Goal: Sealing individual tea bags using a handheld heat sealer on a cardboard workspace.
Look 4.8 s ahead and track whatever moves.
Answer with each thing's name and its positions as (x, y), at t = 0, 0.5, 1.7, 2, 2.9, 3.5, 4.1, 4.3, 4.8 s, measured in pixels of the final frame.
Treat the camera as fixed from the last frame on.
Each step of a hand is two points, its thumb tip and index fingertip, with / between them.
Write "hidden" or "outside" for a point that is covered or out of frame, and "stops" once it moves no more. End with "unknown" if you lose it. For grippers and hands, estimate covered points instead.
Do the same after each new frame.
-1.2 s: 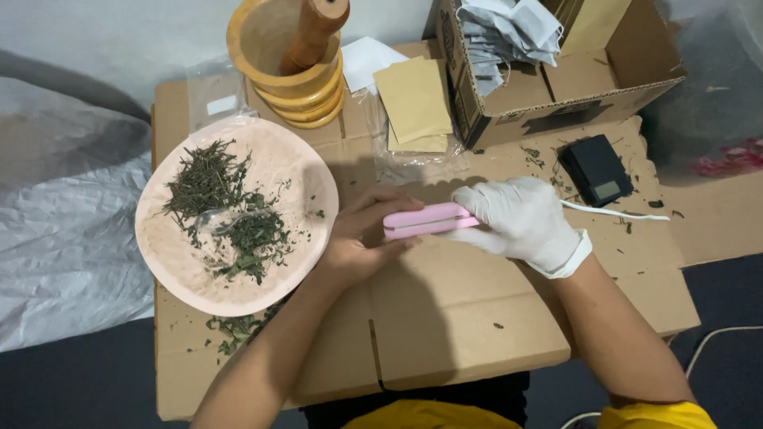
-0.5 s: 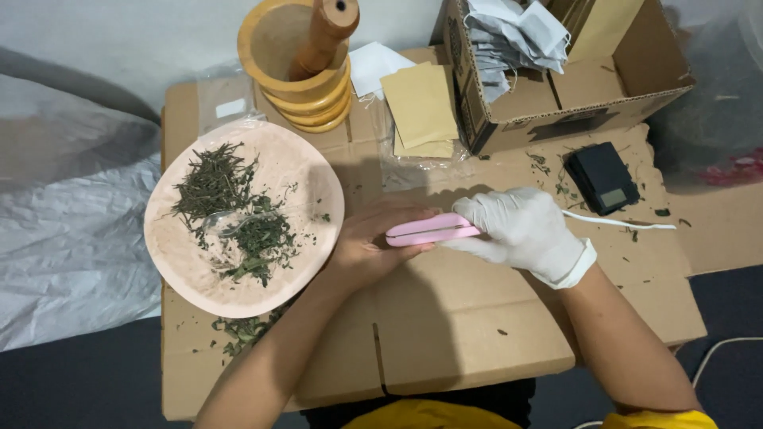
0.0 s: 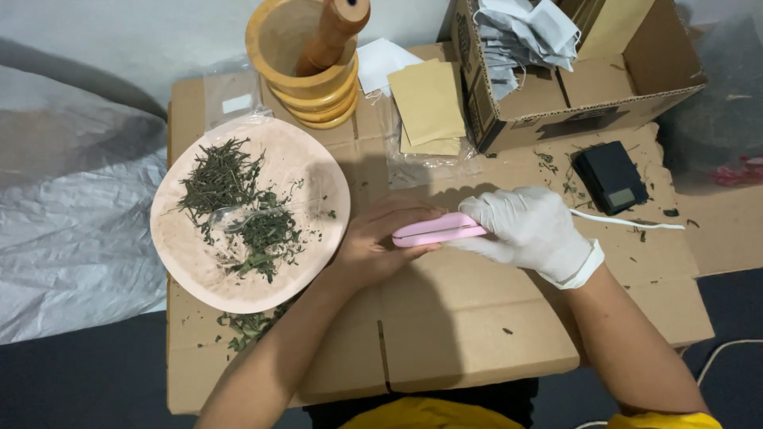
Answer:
pink handheld heat sealer: (442, 229) (442, 229) (440, 220) (443, 203) (501, 144) (448, 199) (444, 204) (447, 196) (521, 135)
tan kraft paper tea pouch: hidden hidden hidden (418, 234) (411, 216) (420, 227) (415, 230) (420, 224) (369, 195)
left hand: (440, 245)/(436, 215) (439, 245)/(438, 216) (439, 238)/(435, 200) (435, 235)/(431, 235) (428, 212)/(422, 220) (431, 217)/(428, 200) (398, 191)/(395, 186) (392, 188)/(393, 188) (330, 165)/(330, 162)
right hand: (449, 237)/(471, 223) (448, 232)/(472, 217) (446, 240)/(456, 214) (443, 223)/(449, 213) (497, 162)/(503, 177) (444, 218)/(449, 202) (439, 221)/(447, 203) (442, 208)/(449, 199) (522, 151)/(523, 161)

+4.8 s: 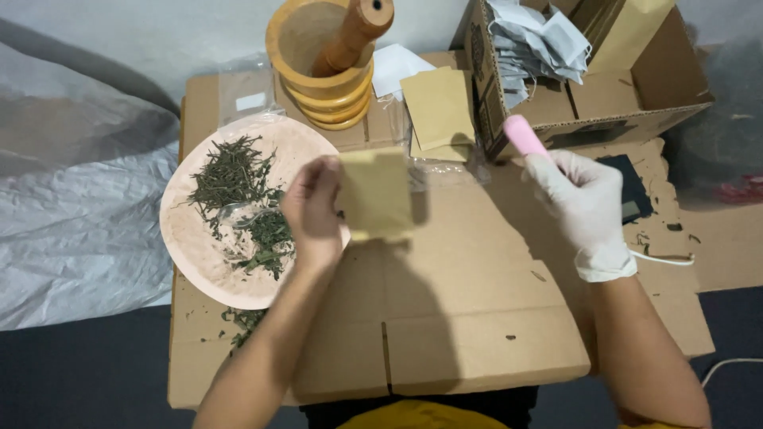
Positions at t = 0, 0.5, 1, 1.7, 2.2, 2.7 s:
pink handheld heat sealer: (528, 142) (465, 213) (463, 222) (467, 198) (459, 201) (478, 192)
tan kraft paper tea pouch: (376, 194) (398, 231) (404, 237) (414, 155) (401, 169) (401, 170)
left hand: (339, 163)/(339, 161) (400, 194)/(399, 189) (408, 195)/(407, 184) (430, 201)/(423, 198) (428, 218)/(435, 241) (429, 221)/(436, 242)
right hand: (528, 157)/(528, 167) (451, 236)/(454, 200) (451, 244)/(456, 219) (448, 208)/(449, 209) (449, 200)/(448, 220) (457, 181)/(458, 213)

